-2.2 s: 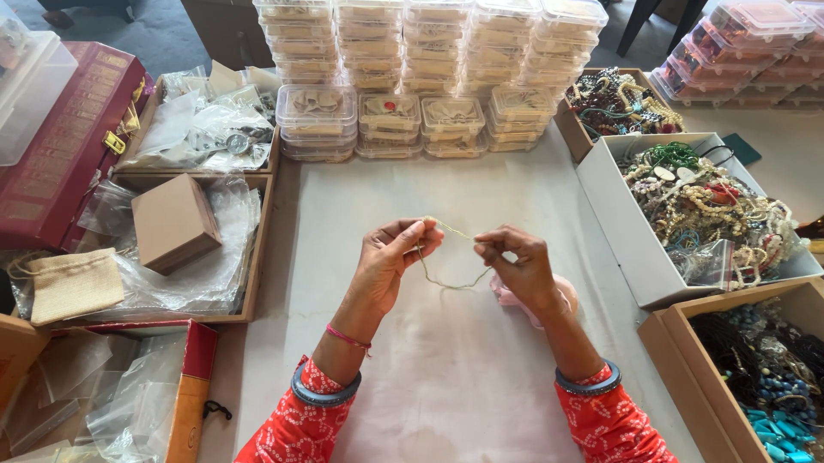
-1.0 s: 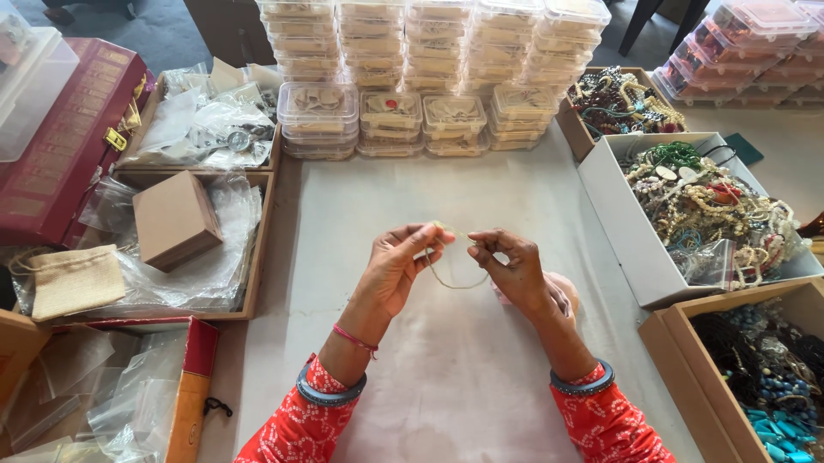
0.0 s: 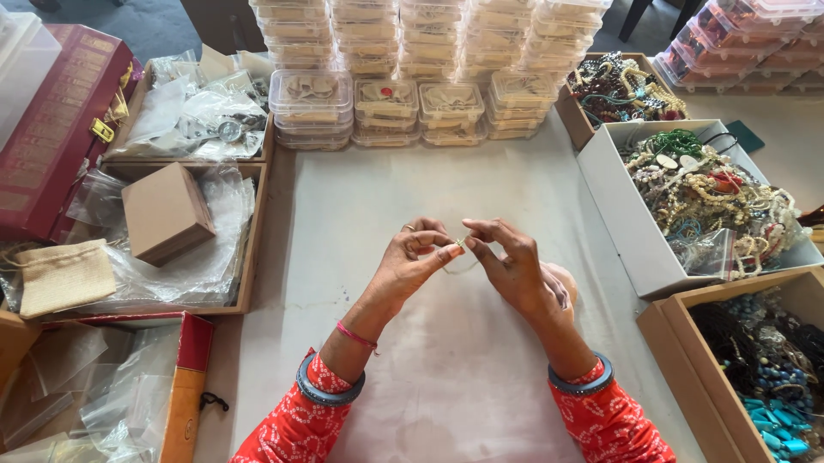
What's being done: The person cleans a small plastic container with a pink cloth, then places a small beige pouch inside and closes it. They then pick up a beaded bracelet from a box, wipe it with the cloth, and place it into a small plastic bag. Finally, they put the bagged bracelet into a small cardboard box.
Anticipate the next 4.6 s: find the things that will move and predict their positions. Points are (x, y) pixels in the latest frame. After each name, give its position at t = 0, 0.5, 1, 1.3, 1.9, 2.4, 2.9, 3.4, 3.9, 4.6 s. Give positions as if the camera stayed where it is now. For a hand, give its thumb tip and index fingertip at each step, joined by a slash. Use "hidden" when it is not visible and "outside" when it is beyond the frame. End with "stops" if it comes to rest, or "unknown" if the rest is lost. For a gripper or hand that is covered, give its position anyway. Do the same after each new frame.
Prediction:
thin green beaded strand: (460, 258) (424, 241) (446, 249) (455, 254) (430, 238) (450, 250) (446, 238) (445, 237) (446, 245) (451, 248)
left hand: (458, 248)/(457, 248) (416, 215)/(422, 215) (441, 231)/(450, 244) (452, 243)/(458, 252) (423, 223)/(427, 224) (449, 240)/(449, 248) (445, 238)/(446, 241) (441, 232)/(445, 237) (447, 238)/(448, 247) (449, 252)/(448, 251)
right hand: (468, 240)/(466, 222) (446, 259)/(444, 249) (456, 246)/(454, 236) (463, 242)/(459, 231) (450, 253)/(446, 244) (457, 249)/(462, 239) (475, 238)/(473, 225) (453, 251)/(451, 246) (463, 248)/(455, 236) (456, 255)/(457, 231)

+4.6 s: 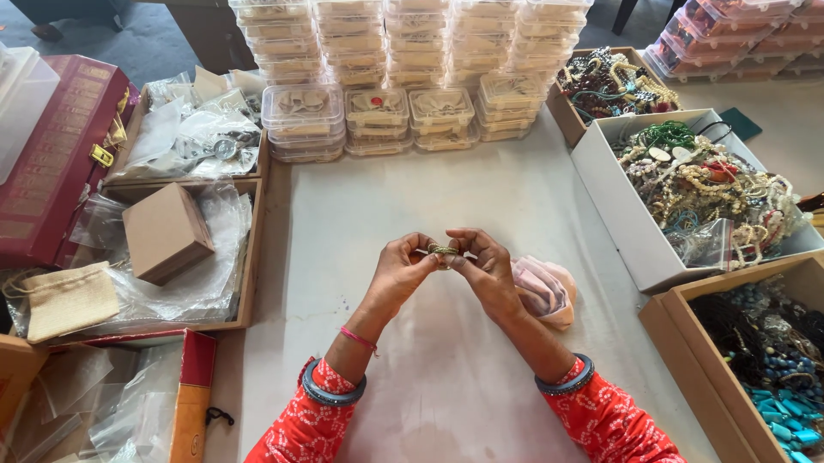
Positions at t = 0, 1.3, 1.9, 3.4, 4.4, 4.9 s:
thin green beaded strand: (443, 251) (433, 252) (426, 247) stops
left hand: (441, 254)/(441, 253) (423, 266)/(423, 248) (403, 257)/(403, 243) (110, 378)/(97, 385) (386, 262)/(391, 267) (391, 262)/(396, 269)
right hand: (449, 257)/(448, 233) (449, 237)/(450, 231) (495, 257)/(494, 246) (466, 236)/(472, 219) (438, 263)/(422, 250) (437, 269)/(434, 267)

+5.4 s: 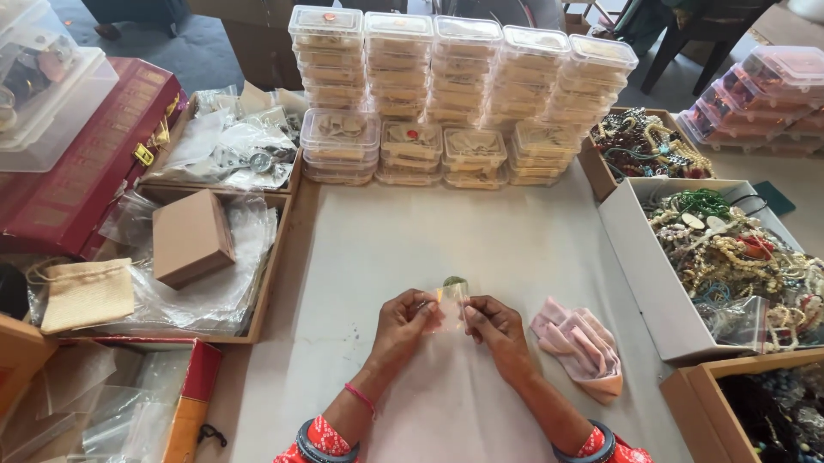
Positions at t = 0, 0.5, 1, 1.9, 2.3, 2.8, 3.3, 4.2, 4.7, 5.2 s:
left hand: (433, 303)/(436, 303) (470, 336)/(444, 275) (466, 331)/(445, 282) (467, 334)/(445, 289) (451, 319)/(447, 310) (457, 321)/(447, 315) (455, 319)/(447, 316) (459, 334)/(460, 282) (458, 325)/(447, 291) (460, 324)/(445, 280)
right hand: (471, 309)/(461, 307) (467, 312)/(462, 312) (463, 314)/(461, 315) (466, 312)/(462, 307) (465, 315)/(455, 308) (463, 314)/(455, 316) (461, 320)/(454, 318) (469, 313)/(477, 308) (447, 333)/(449, 315) (455, 317)/(448, 303)

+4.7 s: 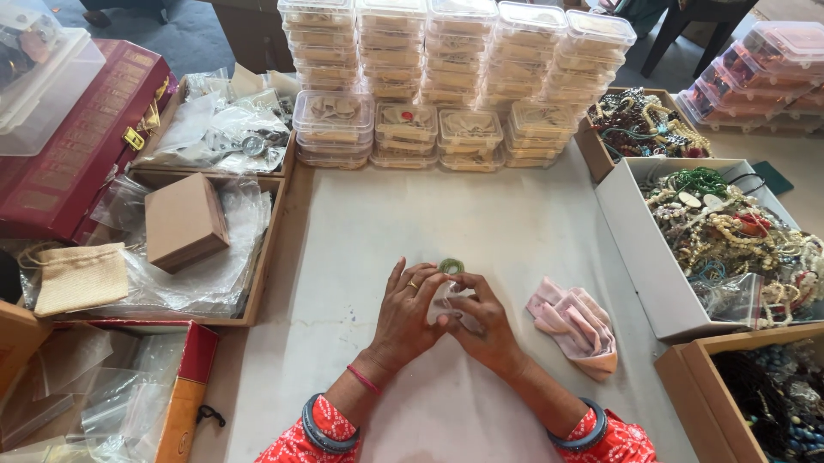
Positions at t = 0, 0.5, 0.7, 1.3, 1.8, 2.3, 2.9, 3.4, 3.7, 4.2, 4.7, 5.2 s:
thin green beaded strand: (451, 268) (451, 268) (451, 268) (451, 268) (451, 268) (447, 271) (444, 275) (464, 265) (440, 276) (428, 274) (416, 292) (426, 289)
small clear plastic zip bag: (448, 296) (448, 284) (448, 284) (450, 286) (425, 278) (420, 278) (413, 277) (425, 285) (424, 286) (425, 286) (426, 287) (433, 282)
left hand: (453, 310)/(443, 276) (455, 309)/(440, 265) (456, 307)/(439, 258) (457, 303)/(441, 264) (442, 290)/(413, 251) (440, 287)/(410, 249) (433, 284)/(403, 250) (442, 299)/(418, 255) (444, 302)/(420, 257) (447, 304)/(423, 263) (445, 301)/(422, 264) (444, 294)/(425, 253)
right hand: (443, 318)/(444, 300) (450, 302)/(444, 288) (449, 303)/(440, 292) (453, 303)/(440, 294) (473, 266)/(470, 258) (456, 267)/(457, 265) (451, 271)/(451, 261) (480, 258)/(480, 248) (456, 270)/(454, 263) (441, 268)/(442, 257) (438, 270)/(441, 253) (448, 279)/(446, 256)

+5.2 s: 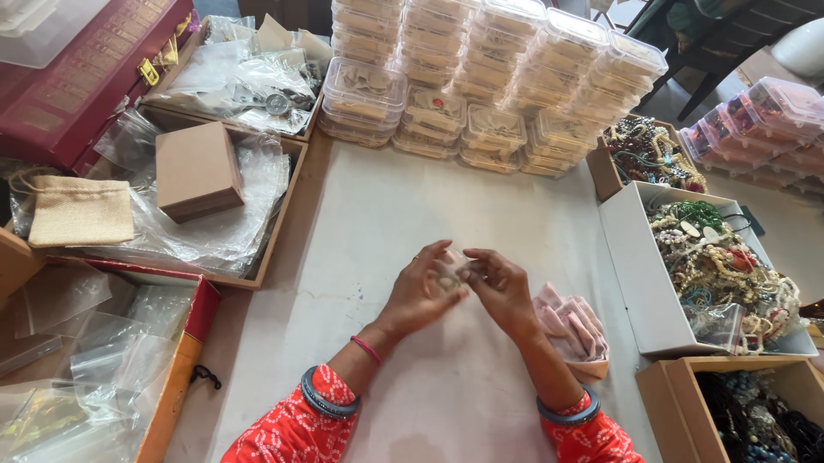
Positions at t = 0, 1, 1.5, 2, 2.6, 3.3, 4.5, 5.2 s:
thin green beaded strand: (447, 280) (459, 283) (465, 273) stops
small clear plastic zip bag: (451, 275) (470, 280) (475, 270) stops
small beige drawstring pouch: (81, 211) (81, 211) (81, 211) (81, 211) (81, 211) (84, 220) (134, 178) (440, 271)
left hand: (464, 288)/(448, 245) (454, 295)/(451, 268) (447, 296)/(440, 261) (343, 395)/(330, 350) outside (126, 253)/(117, 233) (107, 192)/(106, 178) (419, 250)/(430, 247)
right hand: (466, 274)/(466, 252) (491, 288)/(489, 260) (488, 294)/(495, 265) (495, 290)/(503, 259) (501, 272)/(510, 261) (498, 290)/(501, 270) (498, 290)/(503, 269) (479, 273)/(458, 267)

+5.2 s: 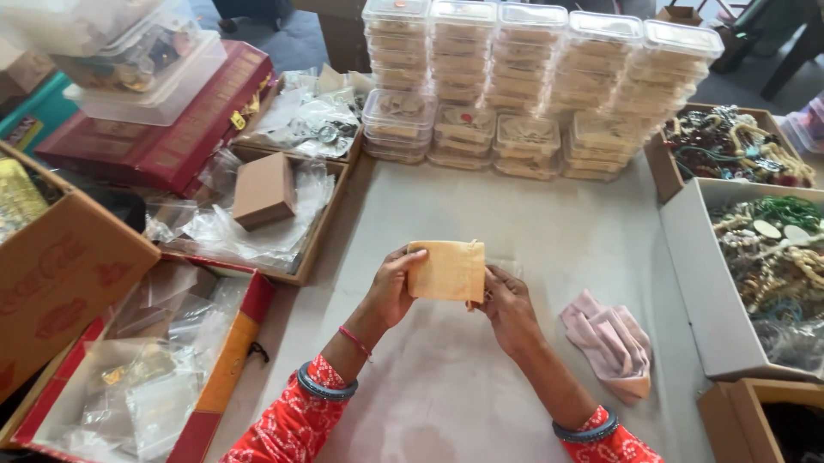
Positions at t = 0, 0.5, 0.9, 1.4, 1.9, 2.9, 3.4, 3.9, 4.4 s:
thin green beaded strand: (489, 275) (489, 275) (489, 275) (489, 275) (489, 275) (489, 275) (489, 275) (506, 271) (505, 271)
left hand: (423, 250)/(436, 248) (418, 254)/(427, 257) (449, 271)/(431, 266) (436, 272)/(432, 271) (474, 315)/(452, 237) (460, 292)/(449, 258) stops
right hand: (486, 271)/(468, 267) (459, 291)/(453, 284) (465, 290)/(463, 281) (476, 282)/(480, 279) (471, 284)/(461, 277) (450, 294)/(452, 279) (505, 268)/(520, 254) (519, 255)/(527, 244) (504, 263)/(517, 256)

